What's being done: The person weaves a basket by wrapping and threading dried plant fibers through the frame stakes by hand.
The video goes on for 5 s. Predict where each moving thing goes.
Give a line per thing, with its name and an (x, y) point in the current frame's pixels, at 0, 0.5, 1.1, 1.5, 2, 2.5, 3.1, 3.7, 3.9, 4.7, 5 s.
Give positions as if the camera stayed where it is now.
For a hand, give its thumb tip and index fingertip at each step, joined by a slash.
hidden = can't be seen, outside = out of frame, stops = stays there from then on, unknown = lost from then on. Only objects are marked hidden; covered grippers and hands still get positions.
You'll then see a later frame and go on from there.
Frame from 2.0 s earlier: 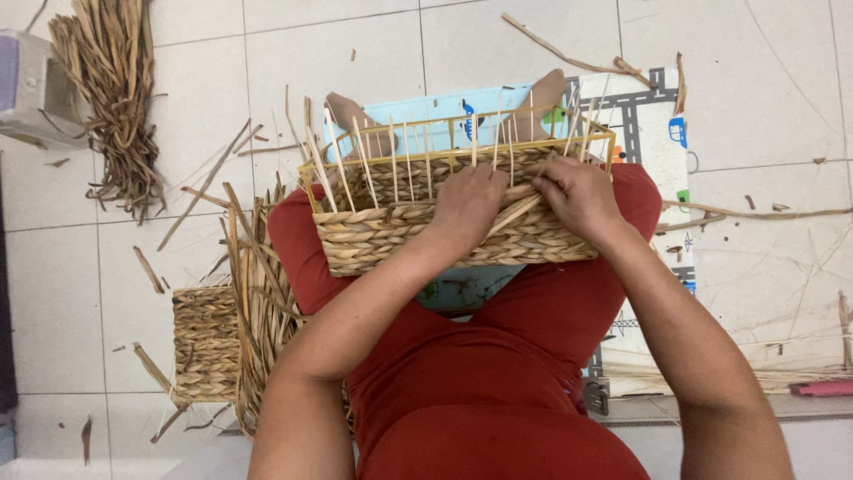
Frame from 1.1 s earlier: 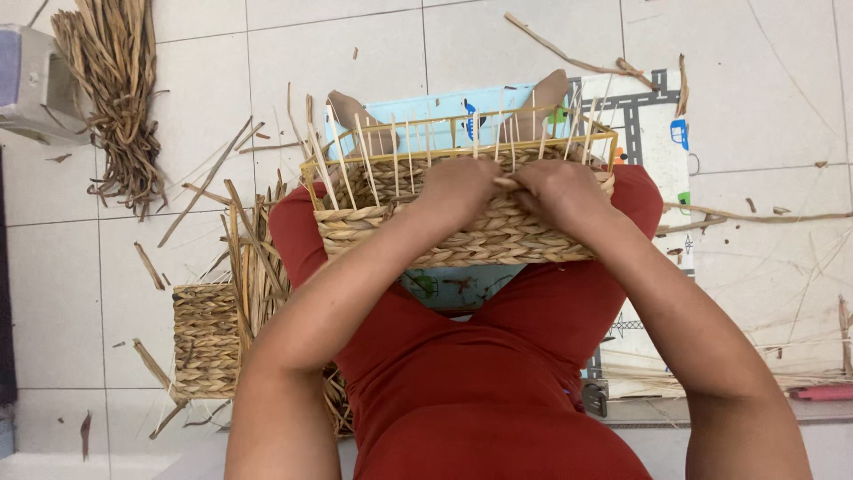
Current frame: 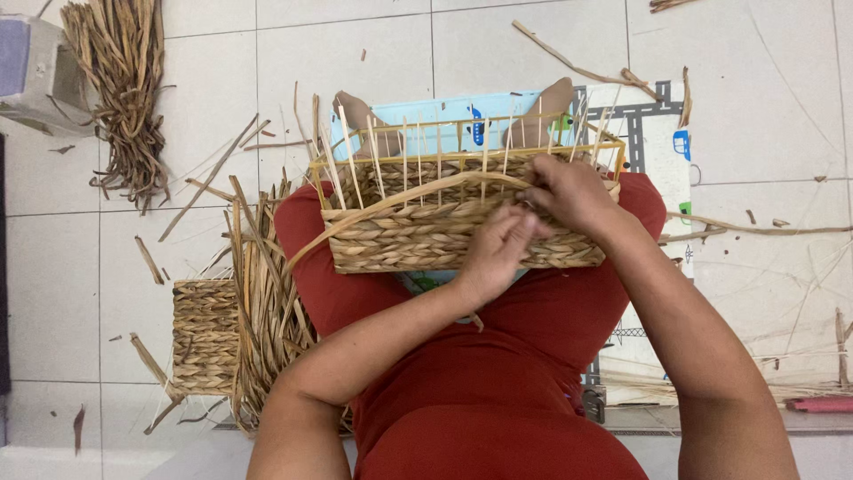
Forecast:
woven basket with yellow wire frame: (467, 209) (467, 212) (469, 209) (470, 210) (473, 209) (474, 211) (477, 211) (478, 205) (484, 205) stops
flat tan dried fiber strand: (400, 197) (390, 208) (397, 229) (374, 230) (381, 230) (430, 206) (411, 187) (393, 169) (403, 161) (382, 208) (388, 208)
brown dried fiber strand: (486, 273) (479, 252) (476, 221) (474, 200) (472, 175) (418, 191) (355, 210) hidden hidden (485, 240) (477, 224)
left hand: (534, 217)/(546, 235) (483, 188)/(495, 180) (502, 230)/(514, 195) (480, 190)/(484, 197) (508, 192)/(511, 198) (512, 222)/(505, 180) (477, 220)/(472, 207) (486, 220)/(485, 217) (495, 187)/(507, 186) (461, 192)/(462, 189) (475, 232)/(478, 211)
right hand: (528, 189)/(538, 190) (525, 199)/(517, 188) (530, 177)/(526, 172) (512, 208)/(511, 190) (519, 196)/(529, 197) (510, 199)/(503, 188) (507, 183)/(502, 174) (496, 185)/(508, 185) (506, 194)/(517, 191) (500, 189)/(501, 190) (500, 187)/(499, 183)

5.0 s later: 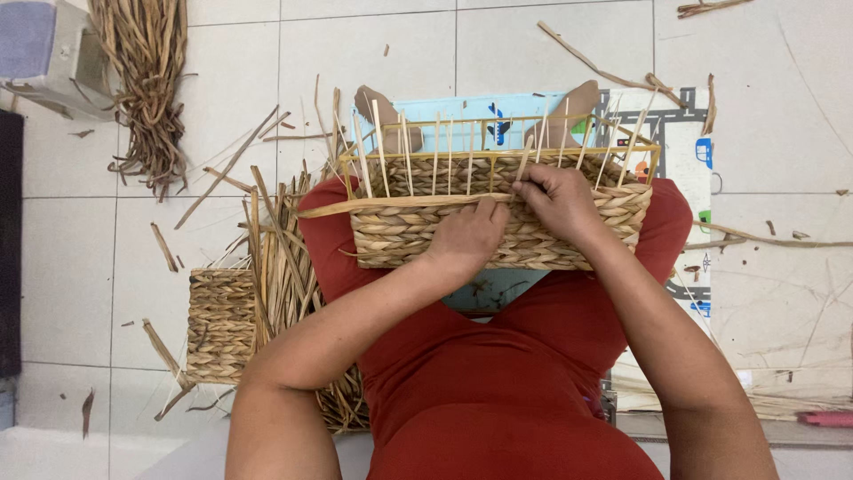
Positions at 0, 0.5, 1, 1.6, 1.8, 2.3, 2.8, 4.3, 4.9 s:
flat tan dried fiber strand: (403, 203) (380, 207) (431, 205) (512, 85) (564, 94) (488, 226) (410, 304) (401, 326) hidden
long tan dried fiber strand: hidden hidden hidden hidden hidden hidden hidden (346, 243) (371, 249)
brown dried fiber strand: (492, 222) (481, 194) (470, 167) hidden hidden hidden (347, 208) hidden hidden
left hand: (489, 230)/(493, 209) (487, 198)/(480, 204) (426, 191)/(422, 188) (484, 166)/(485, 163) (488, 174)/(492, 163) (487, 216)/(483, 210) (304, 216)/(314, 216) (490, 202)/(494, 192) (496, 189)/(490, 185)
right hand: (517, 186)/(516, 182) (489, 205)/(495, 192) (493, 192)/(501, 193) (496, 183)/(498, 184) (497, 193)/(500, 193) (492, 177)/(494, 172) (462, 211)/(454, 213) (527, 192)/(526, 185) (517, 195)/(515, 189)

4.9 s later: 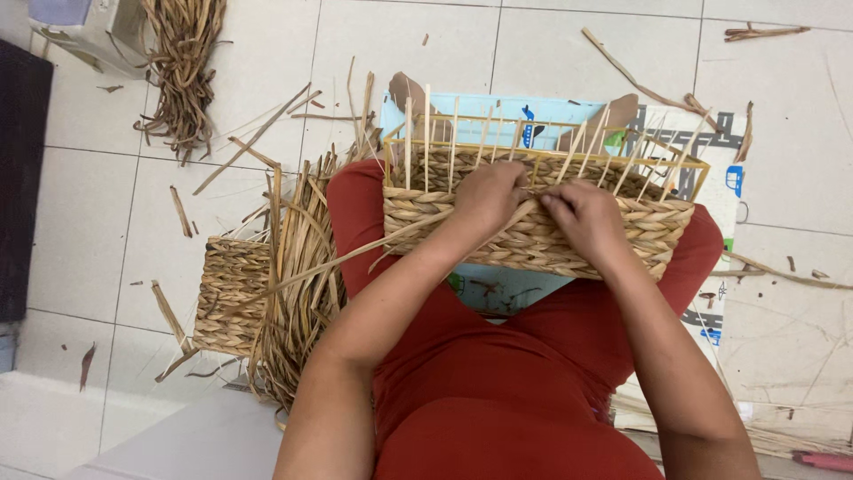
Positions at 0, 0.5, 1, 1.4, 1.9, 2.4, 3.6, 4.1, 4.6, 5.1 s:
long tan dried fiber strand: (393, 237) (395, 252) (398, 255) (409, 254) (445, 244) (426, 182) (403, 225) (368, 214) (408, 165) (369, 217)
brown dried fiber strand: hidden hidden hidden hidden hidden (445, 257) hidden (374, 243) (433, 262) (440, 250)
left hand: (524, 193)/(519, 187) (520, 187)/(521, 191) (496, 206)/(502, 193) (506, 232)/(503, 211) (487, 202)/(478, 199) (516, 183)/(514, 187) (467, 203)/(479, 190) (494, 220)/(489, 211) (508, 191)/(503, 199) (461, 196)/(468, 185)
right hand: (546, 201)/(545, 195) (537, 197)/(545, 183) (537, 203)/(546, 198) (548, 192)/(544, 187) (508, 203)/(517, 200) (526, 200)/(531, 202) (523, 186)/(522, 184) (497, 202)/(503, 201) (511, 212)/(511, 209) (501, 208)/(497, 198)

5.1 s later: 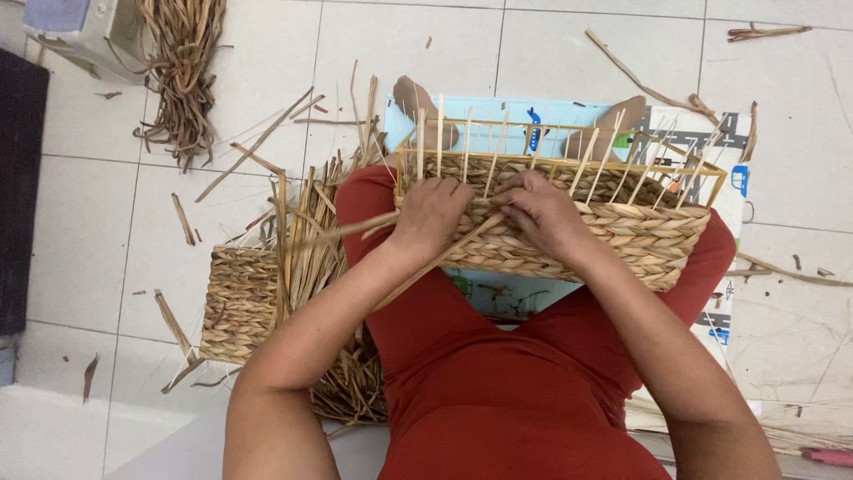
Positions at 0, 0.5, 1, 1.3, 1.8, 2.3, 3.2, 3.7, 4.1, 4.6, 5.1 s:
long tan dried fiber strand: (367, 225) (374, 251) (361, 212) (382, 192) (412, 239) (399, 295) (317, 190) (409, 145) (323, 187) (345, 224) (336, 215)
brown dried fiber strand: (440, 257) (487, 225) hidden hidden hidden hidden hidden hidden (424, 270) (444, 247) (465, 223)
left hand: (460, 202)/(467, 191) (469, 224)/(457, 212) (453, 196)/(458, 184) (479, 209)/(475, 202) (488, 207)/(490, 205) (448, 205)/(452, 202) (456, 204)/(449, 197) (469, 195)/(472, 185) (465, 199)/(464, 177) (464, 211)/(466, 206) (444, 224)/(439, 202)
right hand: (501, 214)/(496, 204) (504, 200)/(499, 193) (510, 195)/(509, 191) (485, 198)/(492, 204) (497, 209)/(499, 205) (484, 204)/(481, 202) (466, 201)/(476, 203) (482, 210)/(486, 204) (486, 209)/(487, 208) (473, 198)/(477, 200) (473, 187)/(482, 196)

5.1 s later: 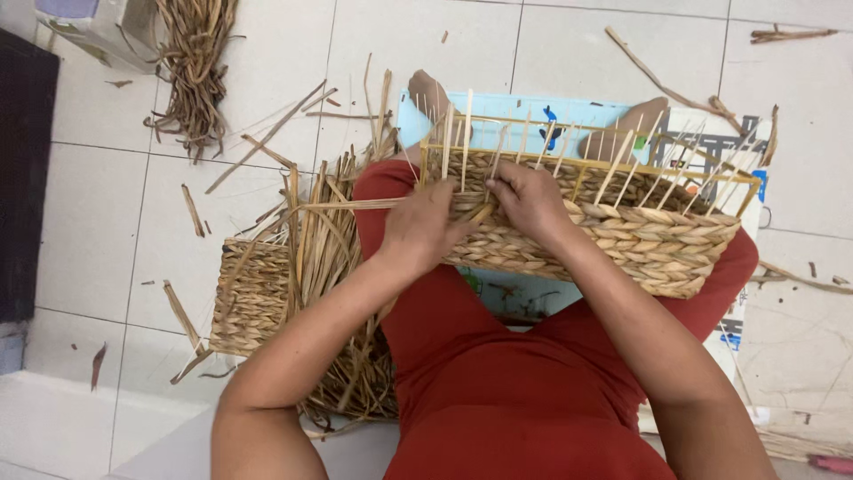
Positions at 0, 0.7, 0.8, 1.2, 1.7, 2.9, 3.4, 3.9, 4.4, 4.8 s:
long tan dried fiber strand: (346, 205) (359, 194) (357, 193) (342, 226) (335, 246) (396, 79) (410, 234) (435, 186) (316, 174) (436, 170)
brown dried fiber strand: (477, 216) (415, 152) (426, 136) (411, 121) (454, 209) (423, 168) hidden hidden hidden hidden
left hand: (456, 217)/(451, 194) (463, 202)/(463, 193) (464, 195)/(464, 188) (456, 184)/(458, 186) (440, 194)/(443, 183) (440, 187)/(443, 198) (414, 185)/(413, 191) (405, 176)/(417, 163) (412, 192)/(405, 183) (427, 163)/(426, 154)
right hand: (486, 179)/(495, 189) (467, 186)/(479, 192) (474, 184)/(481, 190) (482, 188)/(487, 190) (473, 185)/(476, 187) (462, 189)/(465, 186) (454, 182)/(455, 183) (456, 176)/(461, 172) (435, 182)/(442, 181) (433, 178)/(439, 176)

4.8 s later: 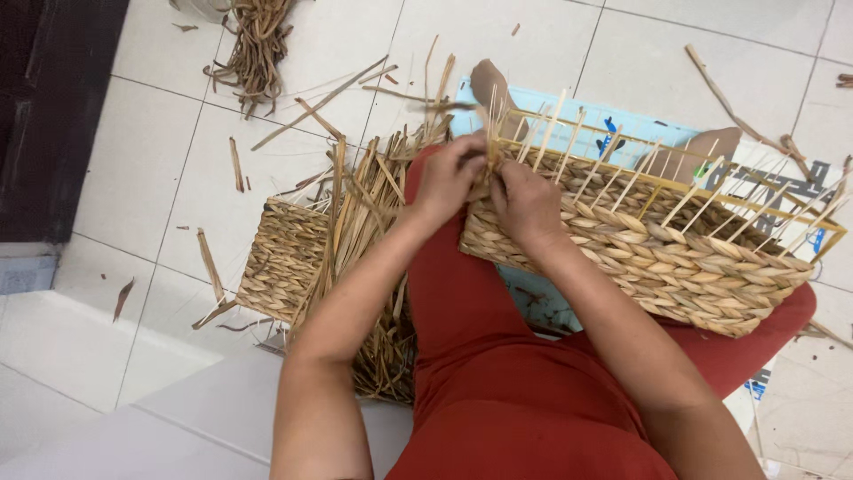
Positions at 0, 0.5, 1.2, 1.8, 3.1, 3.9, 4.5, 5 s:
long tan dried fiber strand: (490, 167) (495, 65) (454, 197) (428, 208) (354, 175) (354, 175) (474, 186) (475, 185)
brown dried fiber strand: hidden hidden (446, 177) (409, 187) (390, 153) stops
thin dried fiber strand: hidden hidden hidden hidden (309, 240) (448, 184) (372, 195) (364, 196)
left hand: (486, 158)/(487, 149) (479, 157)/(485, 149) (441, 140)/(441, 140) (369, 155)/(371, 153) (274, 211)/(277, 205) (346, 193)/(341, 164) (470, 171)/(475, 162) (483, 167)/(481, 166)
right hand: (491, 174)/(497, 173) (490, 183)/(487, 178) (491, 182)/(486, 150) (492, 190)/(484, 159) (463, 216)/(455, 213) (557, 142)/(559, 151) (502, 179)/(500, 182) (492, 177)/(506, 167)

